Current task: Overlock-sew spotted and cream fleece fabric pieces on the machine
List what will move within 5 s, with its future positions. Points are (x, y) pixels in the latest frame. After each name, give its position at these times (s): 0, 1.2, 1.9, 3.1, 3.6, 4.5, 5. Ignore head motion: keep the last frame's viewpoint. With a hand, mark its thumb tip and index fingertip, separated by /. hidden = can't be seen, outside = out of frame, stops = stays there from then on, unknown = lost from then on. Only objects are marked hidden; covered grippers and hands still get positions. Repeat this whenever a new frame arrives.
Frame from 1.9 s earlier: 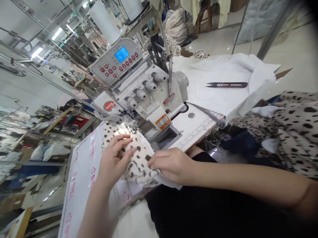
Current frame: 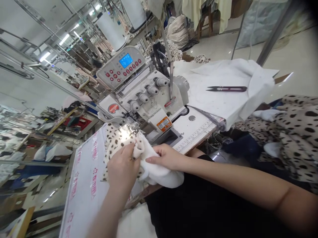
spotted and cream fleece fabric piece: (138, 152) (137, 154) (136, 152) (135, 154) (131, 154) (132, 154) (136, 156)
left hand: (134, 152)/(134, 146) (132, 149)/(136, 146) (134, 160)/(135, 158) (142, 161)/(132, 150) (126, 178)/(124, 170) (141, 169)/(150, 157) (137, 154)/(145, 145)
right hand: (147, 161)/(150, 163) (147, 154)/(159, 155) (152, 169)/(159, 170) (149, 154)/(154, 157) (151, 169)/(152, 164) (153, 176)/(153, 180) (147, 157)/(149, 162)

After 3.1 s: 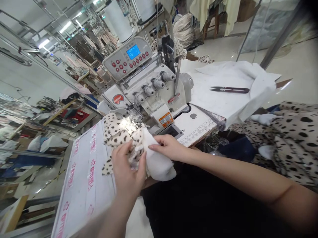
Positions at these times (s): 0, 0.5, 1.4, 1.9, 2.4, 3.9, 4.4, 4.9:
left hand: (144, 153)/(135, 141) (127, 168)/(125, 160) (143, 159)/(152, 148) (139, 145)/(147, 137) (134, 164)/(136, 159) (139, 150)/(136, 147) (141, 144)/(142, 139) (136, 143)/(137, 137)
right hand: (151, 146)/(155, 150) (152, 161)/(152, 157) (153, 168)/(153, 172) (148, 150)/(150, 155) (150, 156)/(154, 162) (152, 153)/(158, 156) (154, 155)/(166, 159) (149, 147)/(158, 151)

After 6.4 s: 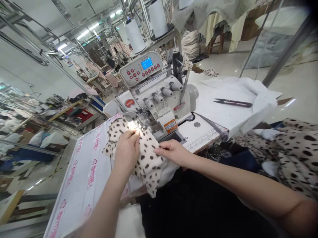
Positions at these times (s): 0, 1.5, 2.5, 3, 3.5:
spotted and cream fleece fabric piece: (141, 152) (139, 169) (144, 173) (144, 170) (142, 172)
left hand: (140, 137)/(142, 135) (177, 224)/(177, 216) (180, 233)/outside (186, 234)/(199, 235) outside
right hand: (154, 152)/(168, 155) (179, 221)/(173, 211) (193, 229)/outside (193, 216)/(205, 236) (206, 219)/(199, 218)

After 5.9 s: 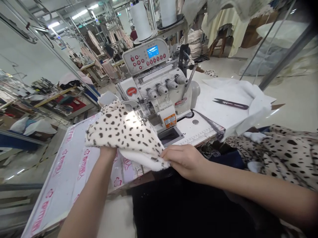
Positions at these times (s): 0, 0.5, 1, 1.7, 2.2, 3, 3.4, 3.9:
spotted and cream fleece fabric piece: (124, 134) (117, 126) (119, 122) (120, 123) (118, 122) (107, 115) (107, 132) (101, 222)
right hand: (171, 158)/(166, 165) (160, 141)/(154, 145) (155, 134)/(148, 133) (157, 138)/(152, 130) (156, 136)/(151, 138) (169, 138)/(166, 137) (169, 139)/(167, 140) (133, 187)/(130, 172)

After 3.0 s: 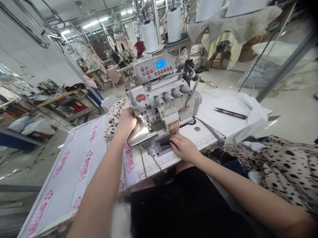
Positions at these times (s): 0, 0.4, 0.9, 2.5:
spotted and cream fleece fabric piece: (115, 118) (115, 134) (106, 224) (148, 229)
left hand: (135, 115)/(139, 116) (119, 159)/(119, 164) (141, 237)/outside (90, 225)/(107, 214)
right hand: (172, 143)/(169, 142) (173, 144)/(171, 145) (138, 189)/(135, 175) (196, 200)/(195, 195)

